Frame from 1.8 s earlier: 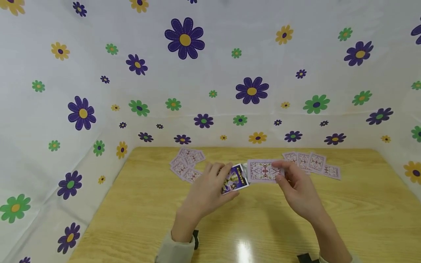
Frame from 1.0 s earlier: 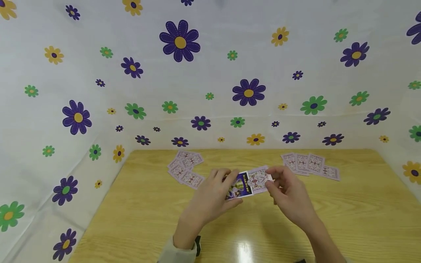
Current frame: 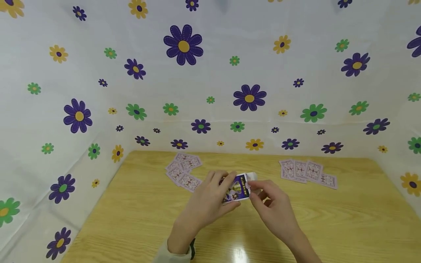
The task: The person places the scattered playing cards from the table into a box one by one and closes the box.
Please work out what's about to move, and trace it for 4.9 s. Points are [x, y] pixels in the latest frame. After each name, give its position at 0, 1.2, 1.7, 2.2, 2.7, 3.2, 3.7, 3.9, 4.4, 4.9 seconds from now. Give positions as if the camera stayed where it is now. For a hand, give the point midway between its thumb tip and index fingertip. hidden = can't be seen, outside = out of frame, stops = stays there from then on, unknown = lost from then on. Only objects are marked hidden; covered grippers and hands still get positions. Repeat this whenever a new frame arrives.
purple playing card box: [236, 188] [232, 186] [225, 182] [220, 180] [219, 179] stops
left hand: [231, 185] [226, 182] [220, 180] [214, 177] [214, 177] stops
right hand: [241, 185] [243, 185] [262, 178] [285, 171] [306, 172] [309, 171] [305, 171] [305, 172] [306, 176] [307, 176]

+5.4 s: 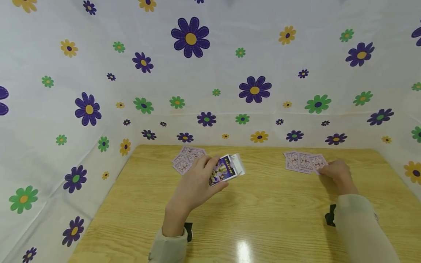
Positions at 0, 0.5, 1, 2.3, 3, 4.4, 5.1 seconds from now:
purple playing card box: [223, 169] [222, 169] [223, 170] [231, 176] [233, 176] [239, 181] [242, 183]
pink-backed playing card: [319, 163] [320, 163] [314, 159] [287, 159] [279, 164] [270, 174] [267, 176]
left hand: [217, 168] [216, 168] [218, 168] [224, 173] [226, 174] [233, 178] [235, 180]
right hand: [311, 167] [313, 164] [307, 156] [281, 162] [275, 165] [266, 170] [262, 173]

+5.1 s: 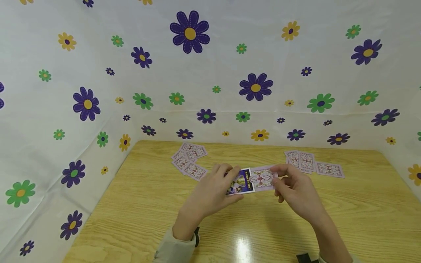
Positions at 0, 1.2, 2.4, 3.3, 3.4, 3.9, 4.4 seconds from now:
purple playing card box: [240, 182] [242, 183] [240, 182] [237, 179] [237, 179] [233, 176] [230, 175]
pink-backed playing card: [263, 178] [259, 180] [251, 178] hidden hidden hidden hidden
left hand: [233, 179] [236, 180] [233, 179] [230, 177] [230, 176] [226, 174] [223, 172]
right hand: [261, 173] [251, 173] [242, 182] [251, 177] [252, 177] [263, 173] [276, 164]

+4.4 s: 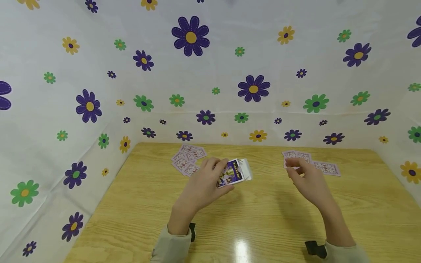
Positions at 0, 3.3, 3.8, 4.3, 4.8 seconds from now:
pink-backed playing card: [326, 169] [327, 173] [330, 183] [336, 184] [343, 185]
right hand: [275, 163] [320, 174] [319, 184] unknown

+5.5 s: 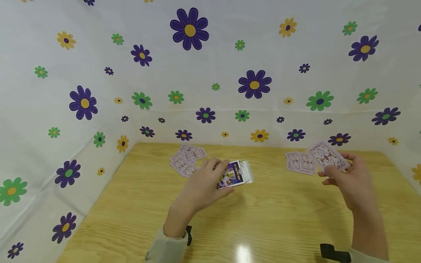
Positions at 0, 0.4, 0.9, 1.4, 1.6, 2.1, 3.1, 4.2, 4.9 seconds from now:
purple playing card box: [231, 175] [234, 171] [235, 169] [236, 170] [236, 169] [240, 170] [241, 169] stops
pink-backed playing card: [328, 157] [297, 153] [278, 160] [267, 163] [264, 159] [266, 161] [269, 164] [264, 163] [262, 166]
left hand: [224, 173] [227, 170] [229, 168] [228, 168] [229, 168] [232, 169] [234, 168] stops
right hand: [316, 157] [297, 146] [280, 155] [267, 158] [265, 155] [265, 159] [268, 162] [262, 157] [257, 161]

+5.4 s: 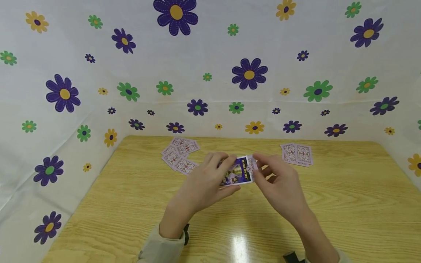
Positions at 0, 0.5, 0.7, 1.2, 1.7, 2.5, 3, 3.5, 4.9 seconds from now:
overlapping pink-backed playing cards: [300, 153] [300, 153] [300, 153] [300, 153] [300, 153] [300, 153] [304, 153] [303, 154] [307, 163]
right hand: [244, 163] [242, 166] [241, 167] [239, 170] [240, 168] [289, 146] [289, 161] [285, 169] [292, 171]

